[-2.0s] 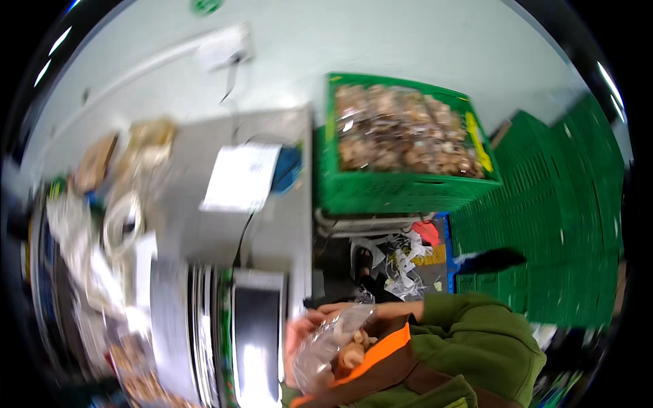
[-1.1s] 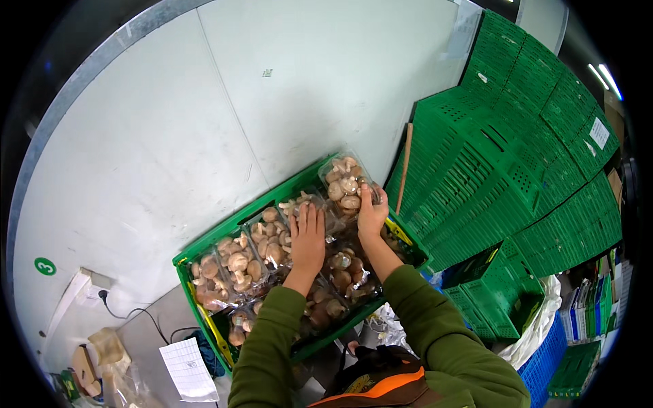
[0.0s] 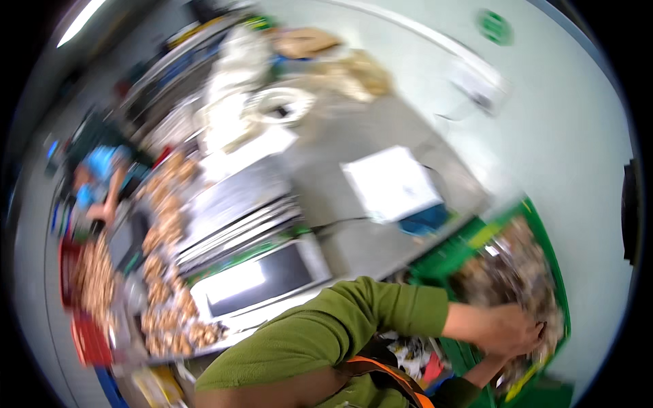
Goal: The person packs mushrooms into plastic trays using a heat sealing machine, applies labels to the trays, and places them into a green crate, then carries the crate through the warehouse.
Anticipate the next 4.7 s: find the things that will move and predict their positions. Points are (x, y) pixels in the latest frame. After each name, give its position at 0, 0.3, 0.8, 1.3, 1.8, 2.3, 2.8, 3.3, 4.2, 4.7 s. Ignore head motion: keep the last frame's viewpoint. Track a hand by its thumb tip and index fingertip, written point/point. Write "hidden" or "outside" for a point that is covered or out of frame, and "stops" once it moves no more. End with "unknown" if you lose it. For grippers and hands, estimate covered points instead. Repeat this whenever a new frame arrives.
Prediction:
clear tray of mushrooms: hidden (135, 228) (172, 228) (208, 222) (208, 222) (207, 224) (204, 233) (250, 304) (387, 347) (471, 270)
clear plastic wrapping film: hidden hidden (206, 257) (206, 257) (221, 253) (220, 217) (233, 244) (241, 261) stops
left hand: (514, 347)/(527, 338) (222, 247)/(212, 235) (161, 236)/(169, 239) (178, 247)/(179, 250) (188, 263)/(187, 274) (185, 217)/(192, 219) (184, 239)/(192, 248) (213, 294)/(210, 306) (385, 313)/(397, 339) (365, 297)/(370, 302)
right hand: (532, 313)/(533, 310) (302, 181)/(306, 177) (184, 201)/(195, 204) (239, 210)/(262, 212) (252, 228)/(263, 236) (231, 182)/(237, 193) (240, 206)/(244, 218) (299, 284)/(307, 294) (417, 358)/(428, 327) (483, 282)/(486, 279)

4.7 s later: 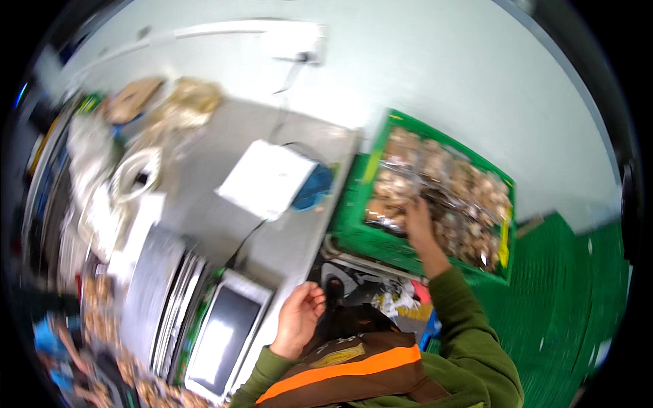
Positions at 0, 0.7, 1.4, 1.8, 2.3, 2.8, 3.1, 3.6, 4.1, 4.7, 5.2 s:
clear tray of mushrooms: (127, 295) (127, 295) (112, 288) (140, 313) (140, 313) (140, 314) (137, 328) (205, 365) (261, 377) (463, 239) (422, 212)
clear plastic wrapping film: (196, 323) (196, 323) (196, 323) (196, 323) (142, 325) (164, 296) (174, 315) (183, 323) stops
left hand: (311, 284)/(319, 286) (126, 348)/(129, 345) (106, 304)/(112, 301) (141, 344)/(148, 346) (110, 365)/(116, 367) (135, 323)/(147, 325) (139, 339)/(150, 343) (188, 370)/(199, 380) (236, 362)/(246, 356) (421, 244)/(427, 227) (404, 229)/(410, 213)
right hand: (409, 204)/(411, 200) (138, 261)/(140, 257) (124, 264)/(126, 259) (169, 283)/(181, 278) (133, 268)/(141, 279) (156, 275)/(165, 274) (155, 285)/(165, 289) (244, 323)/(255, 326) (267, 359)/(261, 355) (466, 245)/(464, 233) (426, 218)/(430, 215)

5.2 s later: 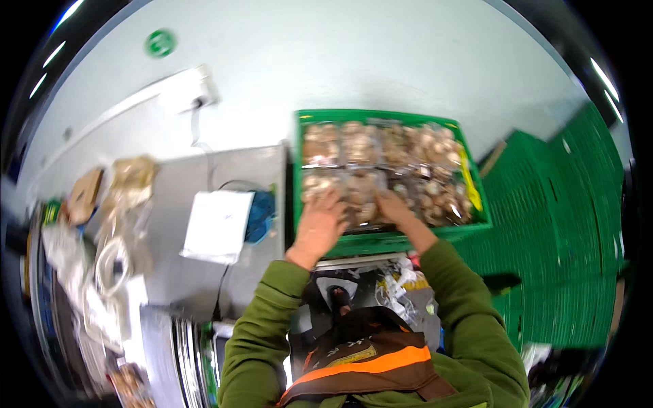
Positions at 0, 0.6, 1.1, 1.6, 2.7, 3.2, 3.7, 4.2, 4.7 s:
clear tray of mushrooms: outside outside outside (165, 389) (173, 382) (178, 395) (242, 402) outside (364, 337)
clear plastic wrapping film: (203, 387) (203, 387) (203, 387) (203, 387) (180, 368) (199, 379) (207, 377) stops
left hand: (344, 226)/(342, 209) outside outside (156, 406)/(167, 400) (167, 399)/(171, 396) outside outside outside (342, 315)/(367, 315)
right hand: (373, 200)/(377, 194) (145, 354)/(142, 350) (153, 400)/(152, 398) (167, 365)/(168, 358) (153, 348)/(166, 348) (170, 367)/(189, 367) (246, 363)/(261, 360) outside (390, 337)/(372, 304)

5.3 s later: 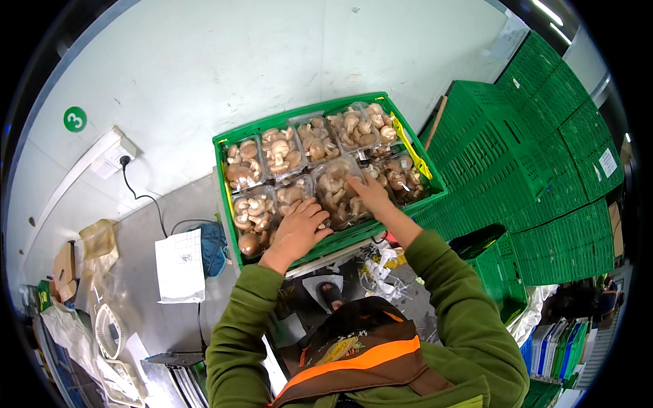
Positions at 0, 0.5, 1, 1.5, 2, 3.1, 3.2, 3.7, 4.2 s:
left hand: (328, 231)/(325, 214) (293, 323)/(285, 311) outside outside outside outside outside outside outside
right hand: (350, 177)/(357, 175) (361, 170)/(364, 156) outside outside outside/(166, 400) (168, 401)/(177, 397) (173, 407)/(180, 403) outside/(224, 405) (254, 381)/(255, 383)

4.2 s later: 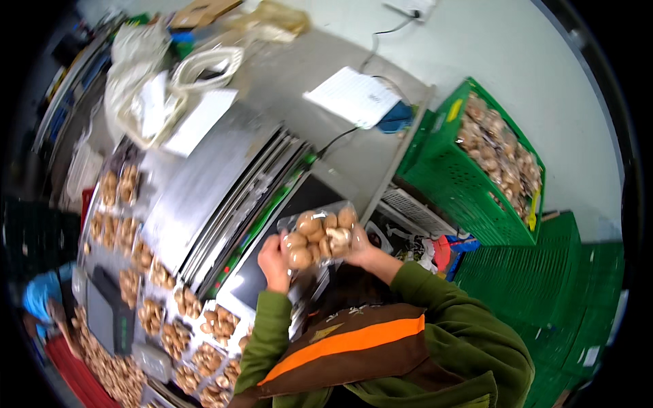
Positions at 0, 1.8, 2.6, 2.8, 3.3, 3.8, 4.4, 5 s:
clear tray of mushrooms: (318, 237) (516, 189) hidden hidden hidden hidden hidden hidden
clear tray of mushrooms: (128, 233) (128, 233) (128, 233) (128, 233) (138, 232) (134, 205) (197, 204) (197, 204)
clear plastic wrapping film: hidden hidden (224, 246) (224, 246) (224, 246) (224, 246) (232, 225) (156, 195)
left hand: (288, 237)/(289, 247) (512, 205)/(517, 186) (160, 286)/(161, 285) (135, 261)/(134, 260) (126, 248)/(129, 249) (119, 222)/(124, 225) (197, 269)/(199, 286) (108, 256)/(116, 243)
right hand: (349, 217)/(345, 220) (506, 204)/(508, 197) (163, 183)/(165, 184) (145, 196)/(150, 197) (146, 211)/(148, 212) (152, 176)/(158, 178) (270, 179)/(288, 172) (191, 102)/(187, 120)

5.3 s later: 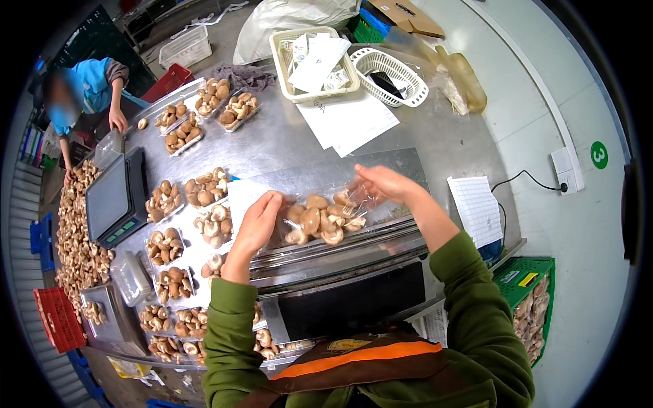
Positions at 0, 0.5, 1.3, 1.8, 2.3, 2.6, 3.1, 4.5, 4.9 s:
clear tray of mushrooms: (322, 218) (343, 283) (388, 350) outside (513, 401) (515, 384) (512, 376) hidden hidden
clear plastic wrapping film: (318, 207) (344, 262) hidden hidden hidden hidden hidden hidden hidden
left hand: (278, 197)/(285, 196) (282, 276)/(287, 293) (379, 319)/(373, 322) (491, 401)/(483, 401) (504, 385)/(507, 381) (501, 373)/(507, 368) (504, 373)/(510, 373) (505, 250)/(502, 240) (447, 224)/(432, 231)
right hand: (355, 172)/(353, 187) (399, 254)/(394, 267) (382, 342)/(370, 335) outside/(510, 397) (499, 402)/outside (501, 383)/(510, 395) (499, 375)/(503, 387) (551, 326)/(555, 322) (489, 259)/(495, 254)

